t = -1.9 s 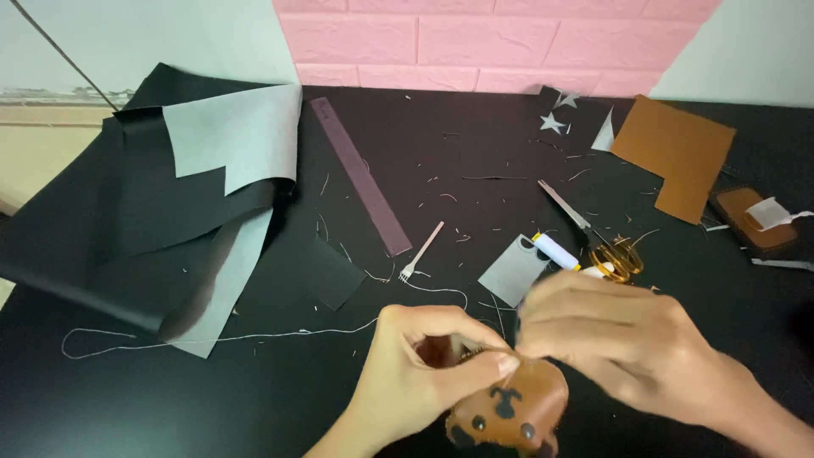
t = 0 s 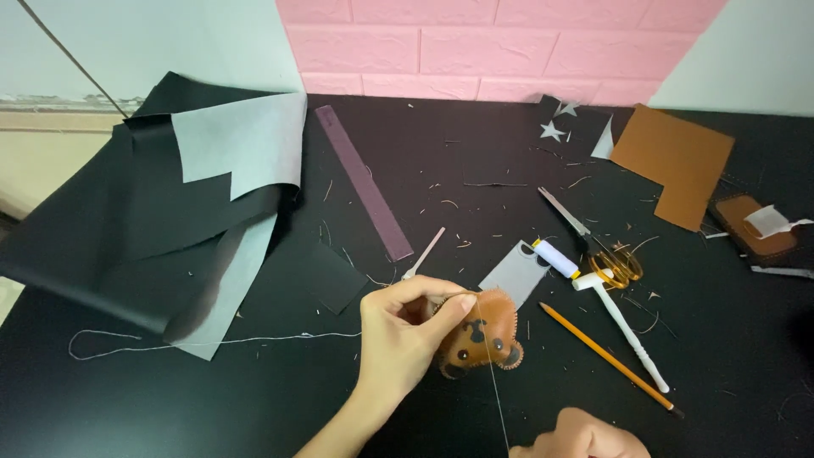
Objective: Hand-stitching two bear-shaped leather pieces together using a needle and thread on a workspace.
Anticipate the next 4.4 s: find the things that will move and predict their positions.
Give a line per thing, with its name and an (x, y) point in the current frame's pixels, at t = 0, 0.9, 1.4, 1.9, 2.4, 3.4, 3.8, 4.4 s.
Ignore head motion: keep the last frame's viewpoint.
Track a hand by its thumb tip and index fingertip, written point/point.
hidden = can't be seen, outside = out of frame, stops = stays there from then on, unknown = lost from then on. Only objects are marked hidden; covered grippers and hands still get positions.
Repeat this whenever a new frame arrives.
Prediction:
brown leather bear-shaped pieces: (482, 332) (496, 360) (499, 328) (497, 335) (468, 319) (503, 326) (498, 325) (509, 338)
sewing needle with white thread: hidden (509, 324) (516, 306) (508, 298) (508, 333) (538, 338) (539, 343) (524, 347)
left hand: (468, 298)/(472, 295) (495, 327)/(497, 325) (487, 315)/(487, 305) (482, 311)/(485, 293) (459, 294)/(467, 285) (501, 337)/(504, 338) stops
right hand: outside (529, 322)/(521, 327) (535, 308)/(527, 305) (527, 302)/(518, 299) (524, 351)/(514, 356) (575, 330)/(548, 333) (586, 340)/(552, 340) (584, 329)/(535, 337)

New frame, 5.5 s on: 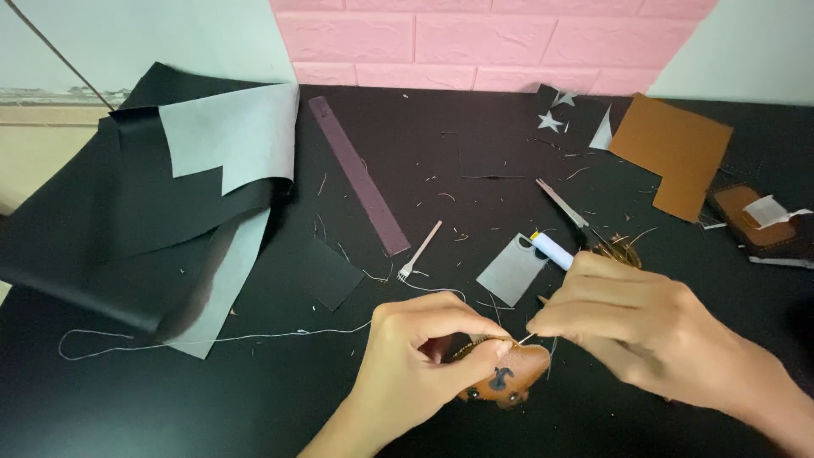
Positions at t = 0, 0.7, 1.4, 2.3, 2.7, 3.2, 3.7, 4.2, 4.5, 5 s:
brown leather bear-shaped pieces: (504, 371) (502, 385) (495, 381) (481, 332) (475, 323) (468, 317) (466, 316) (493, 342) (511, 337) (494, 306)
sewing needle with white thread: (524, 340) (524, 339) (510, 322) hidden hidden hidden hidden (515, 319) (527, 337) (530, 342)
left hand: (503, 339)/(508, 338) (506, 344)/(510, 339) (496, 330)/(502, 326) (475, 299)/(478, 298) (462, 291)/(470, 286) (452, 285)/(461, 281) (455, 285)/(462, 281) (495, 328)/(497, 327) (495, 339)/(498, 333) (498, 336)/(504, 350)
right hand: (556, 325)/(535, 332) (548, 331)/(533, 328) (504, 350)/(493, 340) outside (422, 409)/(425, 410) (524, 440)/(548, 445) (591, 456)/(573, 446) (543, 321)/(534, 323) (554, 336)/(537, 338) (565, 342)/(539, 343)

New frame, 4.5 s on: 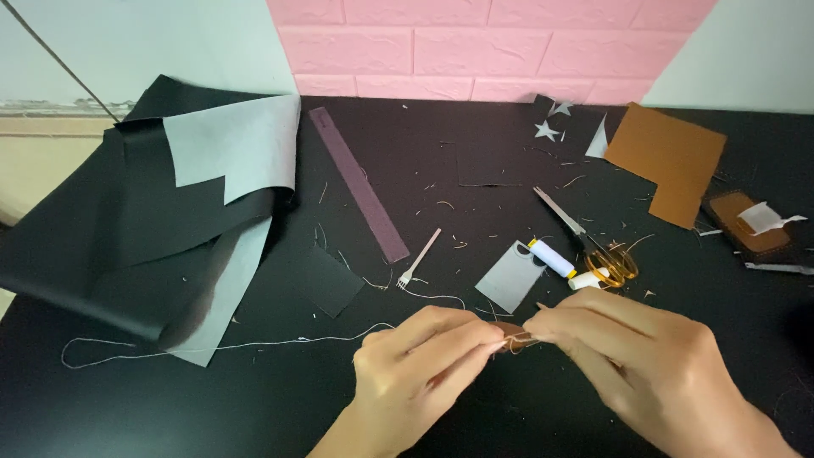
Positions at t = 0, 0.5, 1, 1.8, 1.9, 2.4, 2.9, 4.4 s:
brown leather bear-shaped pieces: (506, 336) (489, 305) (486, 307) (499, 361) (504, 368) (508, 387) (506, 383) (509, 362)
sewing needle with white thread: (521, 336) (524, 341) (521, 340) (509, 342) (512, 343) (512, 351) (518, 339) (483, 267)
left hand: (491, 338)/(494, 333) (494, 335)/(499, 348) (499, 334)/(500, 344) (495, 338)/(499, 342) (502, 344)/(503, 338) (505, 349)/(507, 348) (500, 341)/(501, 335) (504, 338)/(504, 337)
right hand: (548, 335)/(531, 337) (558, 340)/(533, 341) (565, 344)/(526, 344) (535, 327)/(524, 347) (531, 339)/(514, 334) (540, 333)/(519, 353) (528, 327)/(532, 345) (486, 274)/(484, 290)

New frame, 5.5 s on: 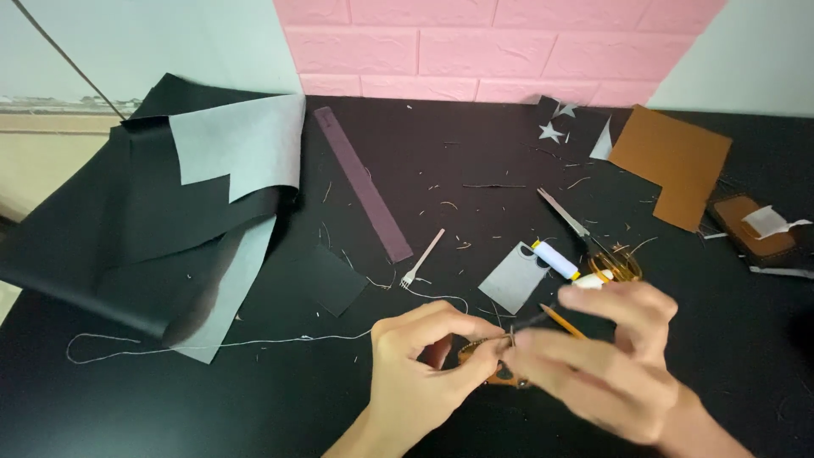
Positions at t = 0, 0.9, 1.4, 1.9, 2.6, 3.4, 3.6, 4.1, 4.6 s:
brown leather bear-shaped pieces: (496, 365) (493, 337) (477, 318) (471, 311) (481, 326) (492, 338) (494, 348) (504, 349) (501, 357)
sewing needle with white thread: (513, 336) (547, 404) hidden hidden hidden (542, 246) (527, 247) (492, 266) (527, 234)
left hand: (501, 340)/(501, 337) (478, 313)/(479, 310) (465, 296)/(467, 294) (461, 298)/(462, 298) (467, 308)/(476, 308) (484, 323)/(483, 310) (490, 331)/(488, 307) (490, 331)/(498, 334) (488, 327)/(503, 332)
right hand: (507, 358)/(516, 355) (583, 456)/outside unknown

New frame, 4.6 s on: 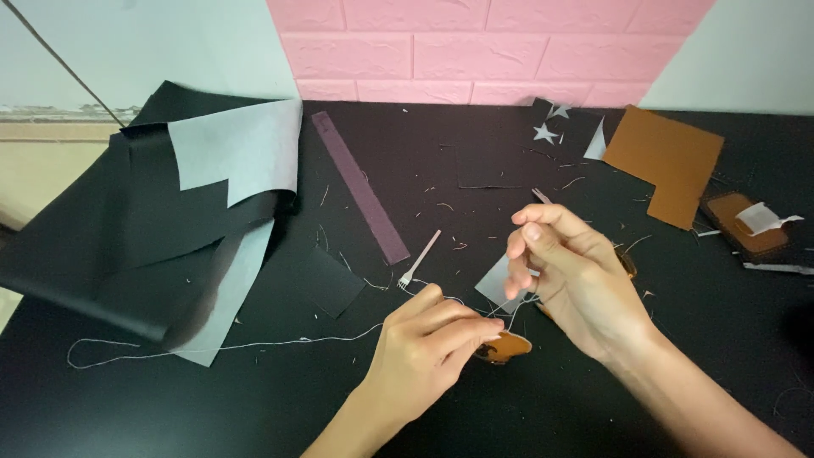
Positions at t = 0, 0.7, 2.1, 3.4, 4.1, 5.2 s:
brown leather bear-shaped pieces: (499, 347) (494, 343) (482, 299) (508, 342) (499, 351) (499, 362)
sewing needle with white thread: (521, 228) (571, 172) (518, 324) (514, 335) (500, 329) (504, 324)
left hand: (485, 319)/(499, 323) (490, 324)/(492, 290) (485, 322)/(487, 324) stops
right hand: (529, 232)/(514, 225) (576, 183)/(568, 180) (551, 317)/(528, 320) (556, 314)/(529, 334) (520, 319)/(503, 331) (511, 317)/(511, 331)

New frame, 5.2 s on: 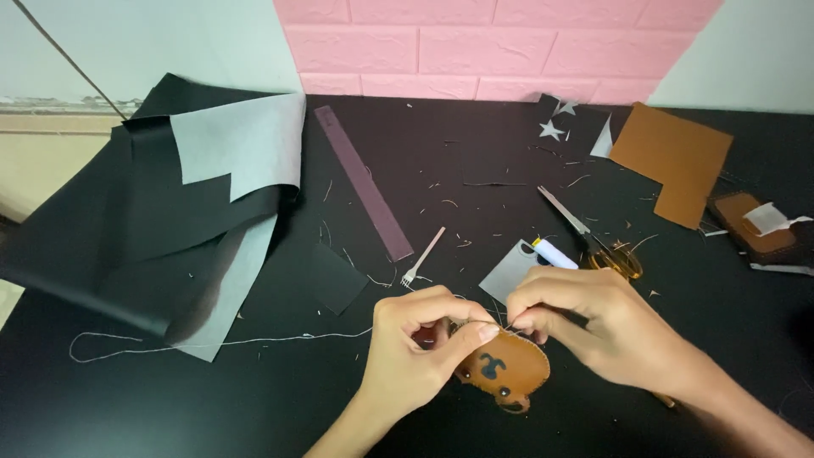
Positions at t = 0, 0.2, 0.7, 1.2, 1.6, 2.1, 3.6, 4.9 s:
brown leather bear-shaped pieces: (501, 365) (500, 363) (499, 363) (498, 366) (494, 364) (501, 353) (492, 338) (502, 340)
sewing needle with white thread: (507, 327) (499, 322) (499, 313) (491, 324) (491, 331) hidden (506, 358) (514, 310)
left hand: (493, 324)/(494, 326) (490, 321)/(493, 325) (491, 318)/(494, 321) (496, 318)/(497, 327) (494, 320)/(500, 326) (486, 315)/(493, 322) (481, 306)/(483, 307) (488, 314)/(496, 308)
right hand: (514, 320)/(514, 333) (510, 323)/(505, 327) (498, 336)/(498, 326) (500, 348)/(492, 336) (516, 370)/(501, 355) (530, 329)/(516, 332) (579, 422)/(539, 384) (536, 316)/(519, 324)

